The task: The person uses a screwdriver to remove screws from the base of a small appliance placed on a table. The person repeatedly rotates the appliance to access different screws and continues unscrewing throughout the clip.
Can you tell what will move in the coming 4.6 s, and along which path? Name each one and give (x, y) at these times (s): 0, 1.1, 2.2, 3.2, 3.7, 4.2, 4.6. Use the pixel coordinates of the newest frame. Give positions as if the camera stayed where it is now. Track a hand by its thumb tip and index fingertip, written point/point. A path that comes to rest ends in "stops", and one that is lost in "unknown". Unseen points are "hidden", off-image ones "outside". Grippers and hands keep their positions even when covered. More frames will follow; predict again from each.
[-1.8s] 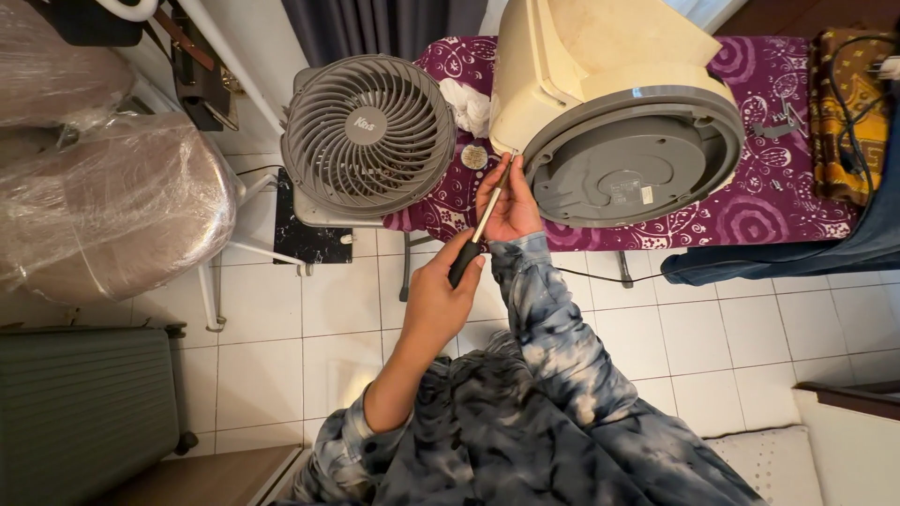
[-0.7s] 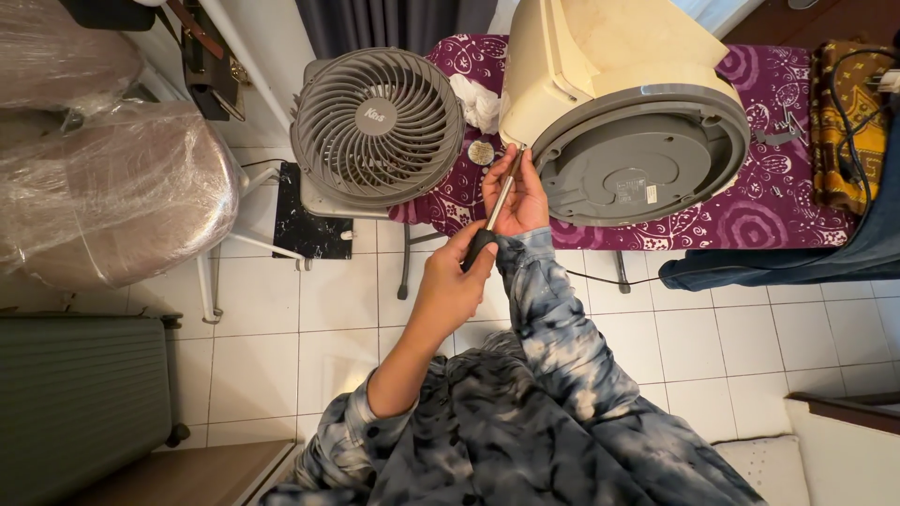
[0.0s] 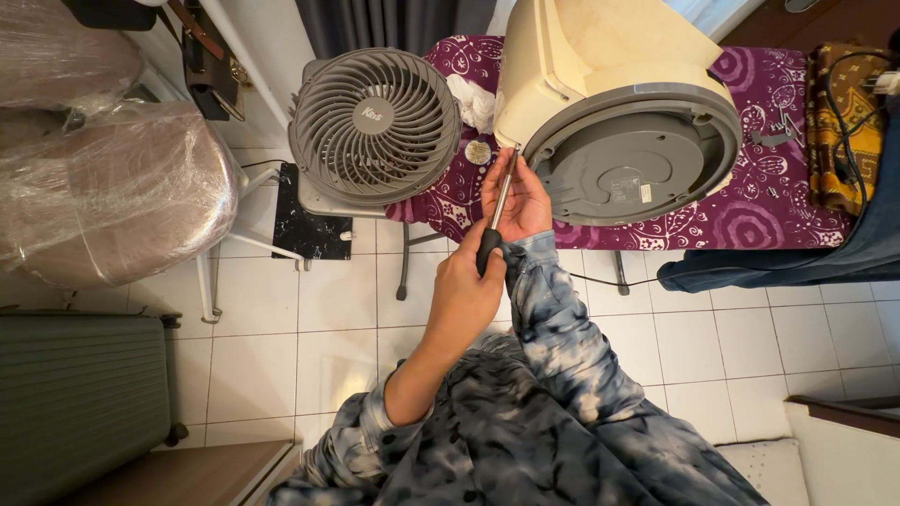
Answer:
cream fan body with gray round base: (619, 108) (619, 108) (619, 108) (619, 108) (619, 108) (611, 100) (598, 89)
left hand: (498, 252)/(488, 220) (488, 267)/(494, 252) (508, 271)/(487, 235) (537, 266)/(507, 227) (472, 263)/(508, 257) (471, 259)/(497, 249) (499, 252)/(484, 228)
right hand: (524, 160)/(511, 152) (517, 167)/(496, 158) (501, 183)/(490, 170) (505, 183)/(522, 185) (503, 193)/(490, 195) (528, 93)/(568, 28) (525, 114)/(574, 70)

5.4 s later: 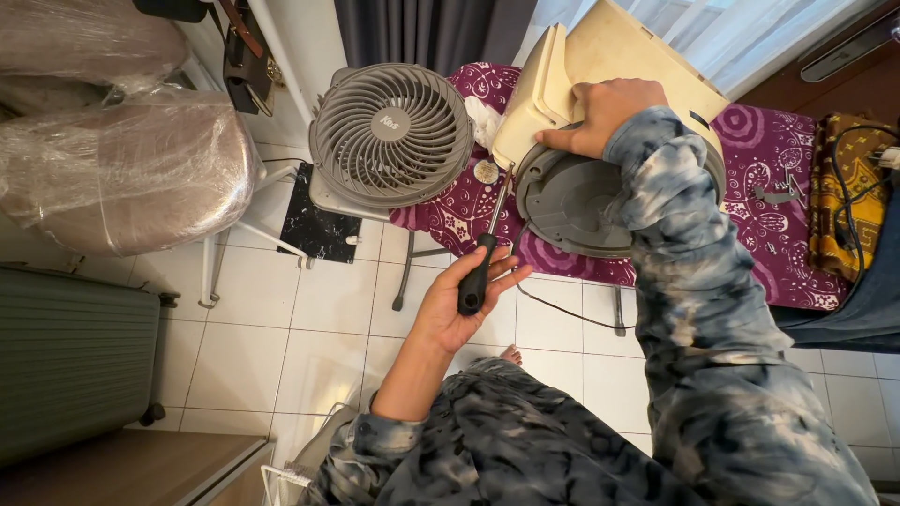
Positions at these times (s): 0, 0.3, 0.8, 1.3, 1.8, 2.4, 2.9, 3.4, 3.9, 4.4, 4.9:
black-handled screwdriver: (487, 245) (482, 236) (488, 244) (486, 236) (507, 248) (484, 238) (487, 243) (483, 237) (491, 243) (485, 243) (492, 234)
left hand: (478, 253)/(500, 256) (482, 265)/(469, 244) (466, 250)/(487, 236) (486, 254)/(467, 237) (499, 273)/(503, 247) (491, 256)/(484, 258) (482, 265)/(486, 233) (481, 247)/(479, 245) (487, 269)/(487, 236) (463, 250)/(495, 259) (500, 250)/(474, 232)

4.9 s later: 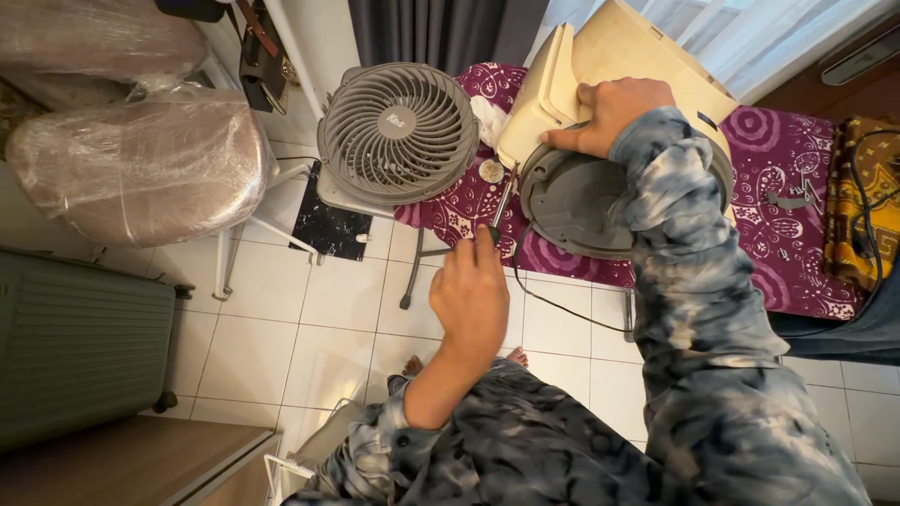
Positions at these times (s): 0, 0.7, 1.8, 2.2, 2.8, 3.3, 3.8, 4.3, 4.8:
left hand: (501, 248)/(476, 230) (490, 258)/(499, 258) (494, 261)/(495, 261) (503, 252)/(490, 251) (493, 248)/(501, 246) (500, 275)/(504, 239) (488, 249)/(495, 249) (479, 257)/(499, 241) (496, 250)/(511, 255)

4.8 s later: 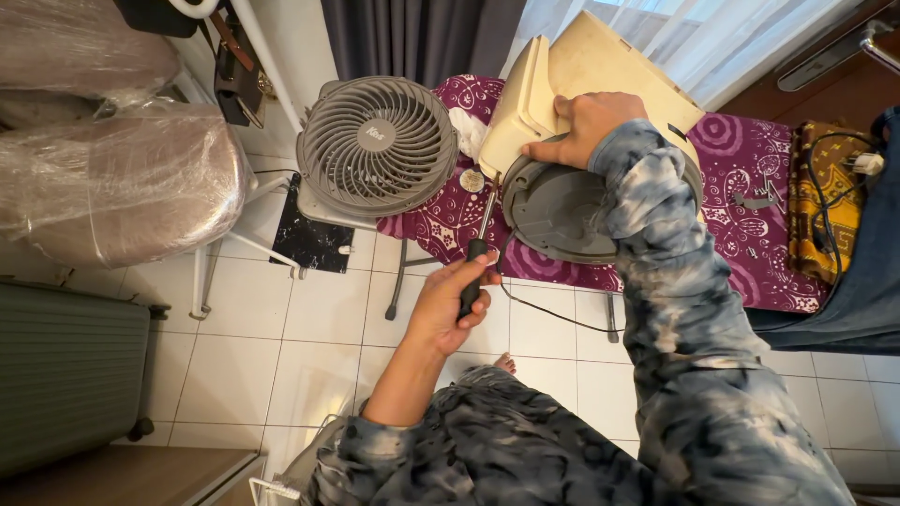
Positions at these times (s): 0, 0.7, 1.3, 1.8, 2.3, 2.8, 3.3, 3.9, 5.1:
left hand: (480, 259)/(495, 263) (478, 272)/(479, 248) (459, 261)/(490, 250) (506, 253)/(483, 232) (475, 259)/(491, 259) (482, 253)/(470, 245) (471, 255)/(482, 238) (484, 243)/(496, 254) (494, 248)/(488, 221)
right hand: (527, 158)/(568, 123) (518, 153)/(570, 119) (522, 150)/(575, 110) (525, 146)/(575, 111) (526, 149)/(578, 109) (532, 147)/(581, 103) (531, 145)/(579, 100) (544, 153)/(591, 105) (543, 157)/(592, 119)

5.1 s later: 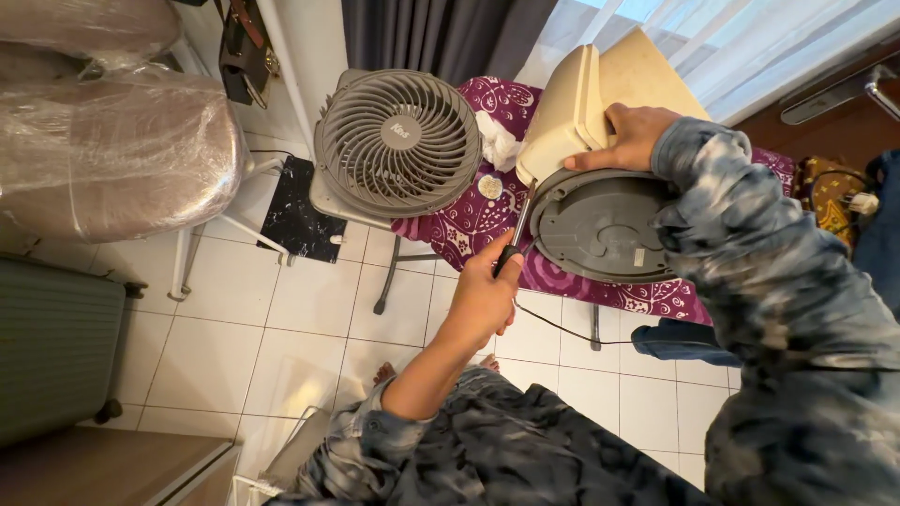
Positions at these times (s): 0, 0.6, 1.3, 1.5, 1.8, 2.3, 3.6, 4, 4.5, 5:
black-handled screwdriver: (512, 246) (509, 250) (706, 377) (723, 385) (718, 370) (705, 372) (656, 404) (640, 394) (632, 363) (632, 361)
cream fan body with gray round base: (620, 153) (625, 158) (653, 236) stops
small metal screw: hidden hidden hidden hidden (720, 279) (731, 303) (659, 309) (628, 300) (615, 275) (617, 275)
left hand: (520, 259)/(512, 230) (517, 267)/(506, 230) (719, 404)/(704, 354) (739, 411)/(720, 368) (734, 396)/(712, 357) (722, 396)/(703, 357) (670, 428)/(654, 386) (652, 411)/(637, 376) (645, 379)/(630, 347) (645, 377)/(631, 345)
right hand: (571, 170)/(618, 136) (571, 154)/(615, 140) outside (807, 287)/(806, 285) (717, 290)/(730, 277) (732, 306)/(731, 303) (671, 312)/(658, 308) (641, 300)/(629, 298) (625, 275)/(617, 271) (627, 274)/(617, 272)

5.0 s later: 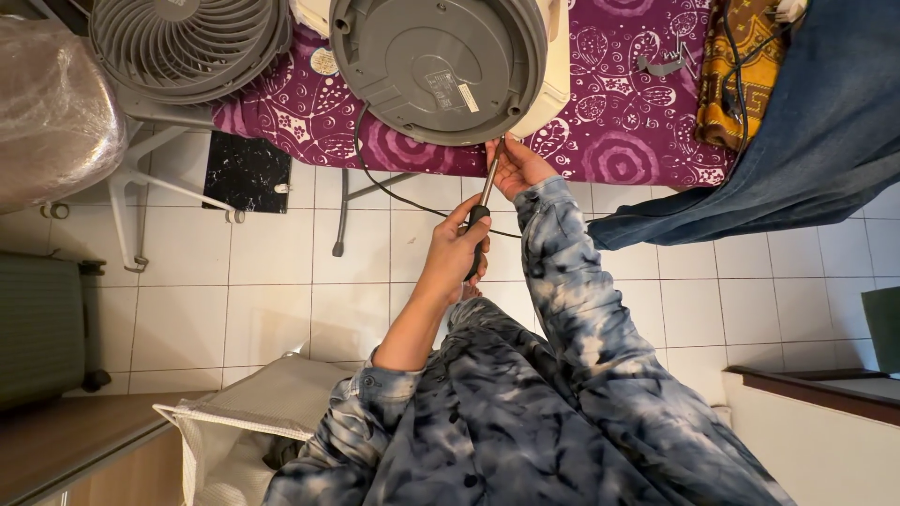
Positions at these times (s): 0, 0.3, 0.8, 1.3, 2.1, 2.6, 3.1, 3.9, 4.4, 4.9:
black-handled screwdriver: (481, 209) (481, 208) (479, 201) (486, 205) (483, 205) (485, 206) (485, 204) (493, 203) stops
cream fan body with gray round base: (439, 45) (439, 45) (439, 45) (439, 45) (439, 45) (439, 45) (439, 45) (439, 45) (439, 45) (451, 31)
left hand: (488, 221)/(485, 195) (488, 219)/(485, 194) (487, 215)/(483, 190) (492, 228)/(478, 186) (489, 235)/(482, 223) (456, 229)/(483, 224) (497, 244)/(478, 211) (470, 230)/(494, 232) (508, 238)/(496, 236) (482, 216)/(514, 222)
right hand: (510, 134)/(502, 136) (512, 134)/(502, 136) (504, 137)/(496, 138) (504, 152)/(499, 150) (502, 154)/(495, 157) (501, 163)/(500, 159) (495, 168)/(497, 166) (497, 169)/(488, 168) (497, 168)/(497, 171) (525, 114)/(522, 20)

